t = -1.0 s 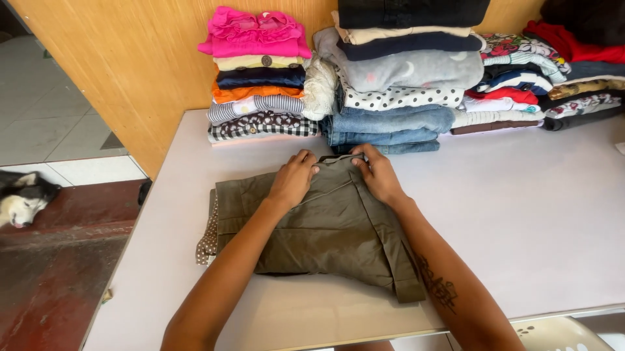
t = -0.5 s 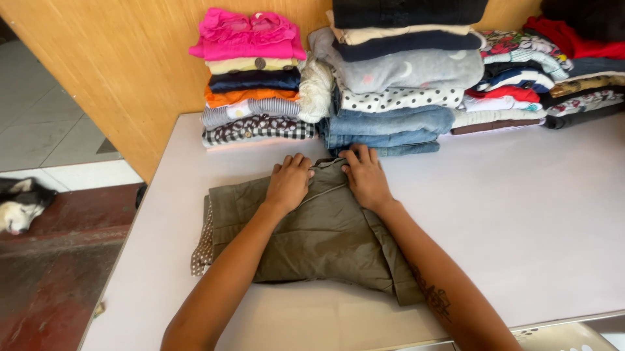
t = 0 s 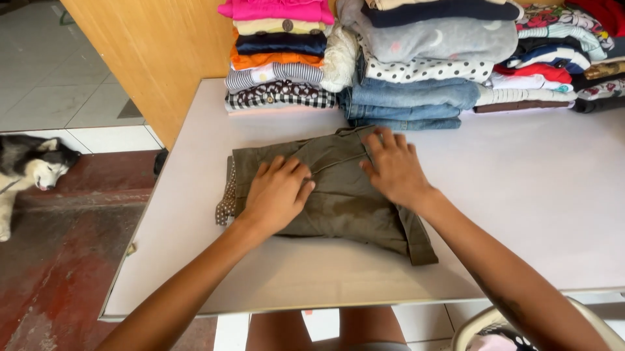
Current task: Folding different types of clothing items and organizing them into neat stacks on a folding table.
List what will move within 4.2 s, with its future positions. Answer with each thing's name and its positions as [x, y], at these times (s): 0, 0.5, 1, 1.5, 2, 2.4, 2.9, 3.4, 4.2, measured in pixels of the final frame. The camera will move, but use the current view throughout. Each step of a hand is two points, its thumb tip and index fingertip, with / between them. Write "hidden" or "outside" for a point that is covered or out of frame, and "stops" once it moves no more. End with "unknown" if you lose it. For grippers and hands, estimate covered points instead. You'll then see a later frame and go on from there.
olive green shorts: [327, 192] [316, 186] [320, 187] [321, 218] [323, 221] [324, 209] [331, 205] [342, 215] [332, 232]
left hand: [310, 184]/[306, 179] [295, 207]/[296, 182] [315, 202]/[310, 177] [289, 188]/[295, 186] [307, 315]/[311, 296] [325, 283]/[311, 288] [353, 293]/[351, 260] [315, 295]/[324, 263] [256, 249]/[259, 255]
right hand: [362, 162]/[366, 143] [335, 211]/[337, 189] [336, 209]/[333, 186] [403, 226]/[371, 212] [411, 235]/[383, 215] [410, 234]/[383, 215] [411, 235]/[392, 215] [416, 277]/[405, 251] [412, 268]/[382, 249]

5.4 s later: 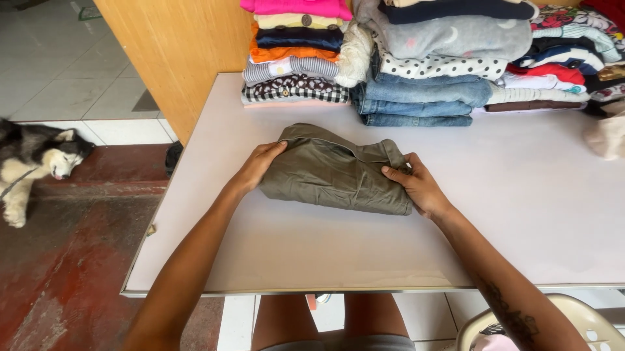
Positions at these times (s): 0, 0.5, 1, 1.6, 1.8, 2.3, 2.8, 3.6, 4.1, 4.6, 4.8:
olive green shorts: [335, 172] [341, 175] [334, 183] [334, 179] [333, 181] [357, 197] [396, 210] [449, 154] outside outside outside
left hand: [289, 141]/[300, 147] [289, 153]/[284, 127] [323, 177]/[326, 153] [328, 155]/[318, 139] [337, 150]/[330, 141] [339, 165]/[312, 176] [384, 156]/[386, 176] [407, 125]/[405, 124] outside outside outside
right hand: [379, 167]/[389, 164] [384, 165]/[405, 149] [334, 182]/[332, 156] [341, 164]/[353, 132] [337, 180]/[352, 151] [409, 217]/[399, 209] [437, 207]/[409, 202] [561, 157]/[521, 156] outside outside outside

